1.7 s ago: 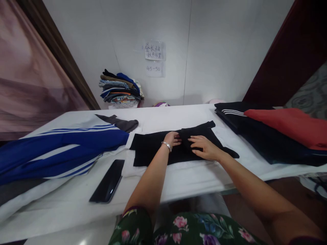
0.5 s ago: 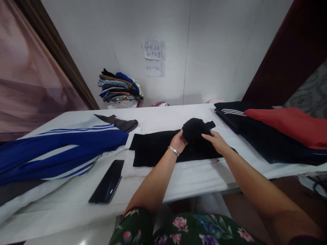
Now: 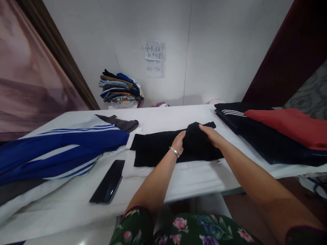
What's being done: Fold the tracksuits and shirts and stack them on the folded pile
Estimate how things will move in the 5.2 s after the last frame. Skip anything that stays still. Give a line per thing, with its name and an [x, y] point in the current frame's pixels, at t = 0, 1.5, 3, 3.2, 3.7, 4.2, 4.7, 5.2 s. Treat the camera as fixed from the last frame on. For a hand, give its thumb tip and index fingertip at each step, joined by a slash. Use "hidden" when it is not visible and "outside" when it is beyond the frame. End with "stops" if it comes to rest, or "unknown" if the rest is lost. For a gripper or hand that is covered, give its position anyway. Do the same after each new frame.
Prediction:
left hand: [187, 131]/[188, 131] [178, 130]/[177, 131] [188, 130]/[186, 125] [200, 132]/[196, 127] [195, 139]/[187, 132] stops
right hand: [200, 126]/[198, 131] [186, 140]/[186, 129] [190, 144]/[191, 136] [192, 144]/[191, 136] [205, 135]/[206, 130] [205, 130]/[206, 124] [229, 135]/[224, 130] [225, 158]/[220, 148]

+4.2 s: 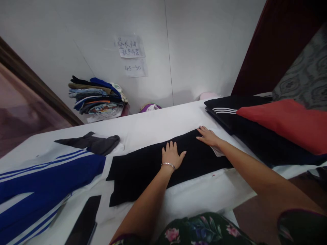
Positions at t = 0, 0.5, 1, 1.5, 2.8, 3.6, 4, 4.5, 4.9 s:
right hand: [197, 137]/[197, 129] [223, 144]/[217, 136] [221, 171]/[215, 159] [210, 159]/[205, 143] [172, 170]/[169, 155] [171, 170]/[168, 156] [170, 170]/[168, 155] [215, 165]/[211, 155] [234, 170]/[227, 159]

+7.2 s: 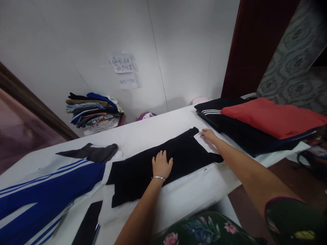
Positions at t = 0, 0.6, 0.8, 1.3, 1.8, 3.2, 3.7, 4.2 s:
left hand: [171, 158]/[166, 151] [170, 158]/[166, 151] [171, 158]/[166, 151] [171, 158]/[166, 151] [171, 158]/[166, 151] [119, 174]/[114, 180] [120, 173]/[120, 176] [120, 173]/[116, 174]
right hand: [199, 132]/[199, 131] [196, 132]/[198, 134] [197, 129]/[198, 132] [196, 149]/[195, 141] [193, 156]/[192, 146] unknown

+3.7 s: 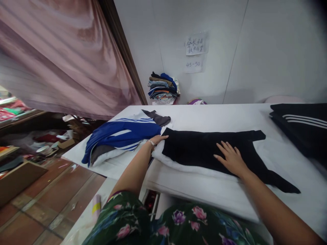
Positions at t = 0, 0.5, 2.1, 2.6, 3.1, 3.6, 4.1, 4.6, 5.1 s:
white printed shirt with black sleeves: [204, 150] [200, 150] [239, 152] [242, 153] [242, 157] [239, 156] [236, 158] [237, 157] [239, 152]
left hand: [169, 136]/[168, 139] [170, 136]/[167, 135] [275, 144]/[267, 136] [273, 145]/[270, 143] [237, 138]/[230, 134] [242, 141]/[234, 133] [241, 151]/[234, 140] [235, 145]/[233, 136] [230, 152]/[228, 142]
right hand: [215, 155]/[216, 144] [208, 151]/[207, 138] [246, 195]/[237, 183] [269, 191]/[256, 179] [251, 162]/[258, 152] [243, 135]/[247, 129] [244, 139]/[247, 134] [248, 140]/[251, 135] [258, 154]/[262, 145]

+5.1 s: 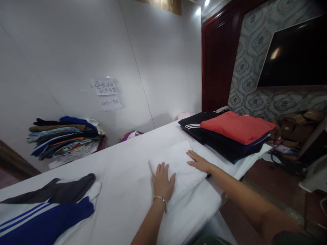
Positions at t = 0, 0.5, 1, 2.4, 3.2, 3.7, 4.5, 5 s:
white printed shirt with black sleeves: [178, 169] [178, 171] [172, 171] [173, 180] [171, 178] [171, 179] [172, 179] [169, 163]
left hand: [172, 174]/[168, 165] [162, 174]/[155, 170] [155, 168]/[148, 167] [167, 185]/[161, 173] [150, 178]/[147, 180] [158, 184]/[149, 179] [146, 191]/[149, 175] [147, 174]/[146, 162]
right hand: [187, 162]/[186, 153] [199, 164]/[198, 158] [195, 170]/[194, 162] [171, 160]/[172, 155] [194, 171]/[197, 163] [192, 174]/[195, 163] [196, 175]/[186, 168] [184, 155]/[181, 148]

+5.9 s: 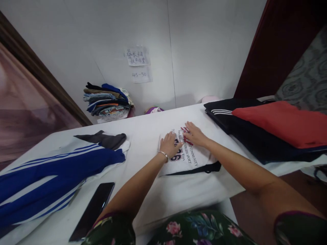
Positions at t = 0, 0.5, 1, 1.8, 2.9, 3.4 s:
left hand: [181, 142]/[174, 134] [185, 148]/[177, 139] [185, 148]/[178, 139] [184, 148]/[177, 139] [179, 139]/[173, 136] [174, 138]/[170, 136]
right hand: [185, 133]/[186, 124] [198, 129]/[197, 128] [214, 161]/[210, 154] [218, 164]/[215, 168] [186, 142]/[188, 134] [192, 137]/[194, 133]

